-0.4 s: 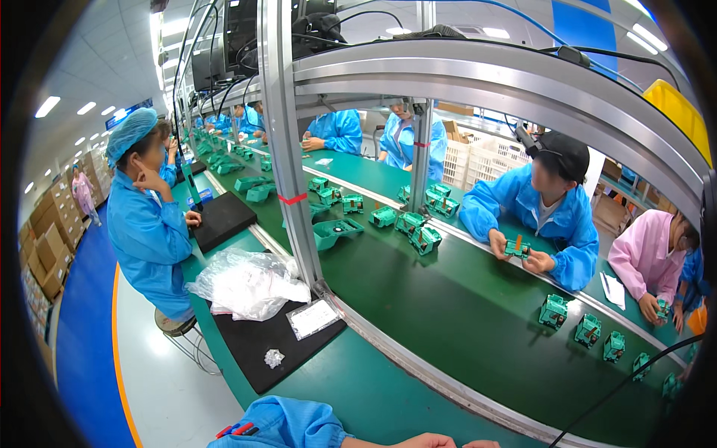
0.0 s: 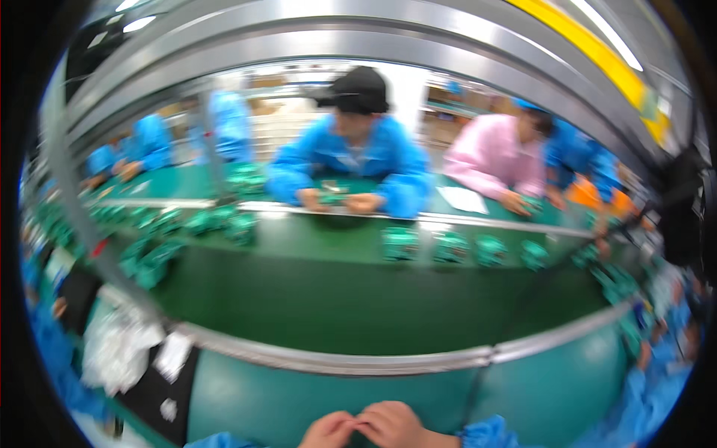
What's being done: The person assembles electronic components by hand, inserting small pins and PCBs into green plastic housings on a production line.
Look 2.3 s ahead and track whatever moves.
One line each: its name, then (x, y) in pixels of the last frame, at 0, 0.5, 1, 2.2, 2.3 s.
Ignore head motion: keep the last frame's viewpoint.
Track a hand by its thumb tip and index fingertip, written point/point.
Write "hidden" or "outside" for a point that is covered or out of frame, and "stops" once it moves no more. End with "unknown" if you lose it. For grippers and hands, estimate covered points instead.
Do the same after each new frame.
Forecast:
green plastic housing with round black speaker: (158, 262) (158, 262) (158, 262) (381, 411) (386, 411)
left hand: (351, 422)/(354, 430) (226, 287)/(224, 270) (162, 275)/(157, 264) (355, 405)/(375, 388) (357, 417)/(376, 400)
right hand: (359, 430)/(360, 421) (358, 416)/(362, 414) (352, 413)/(358, 411) (415, 408)/(421, 408) (419, 407)/(426, 406)

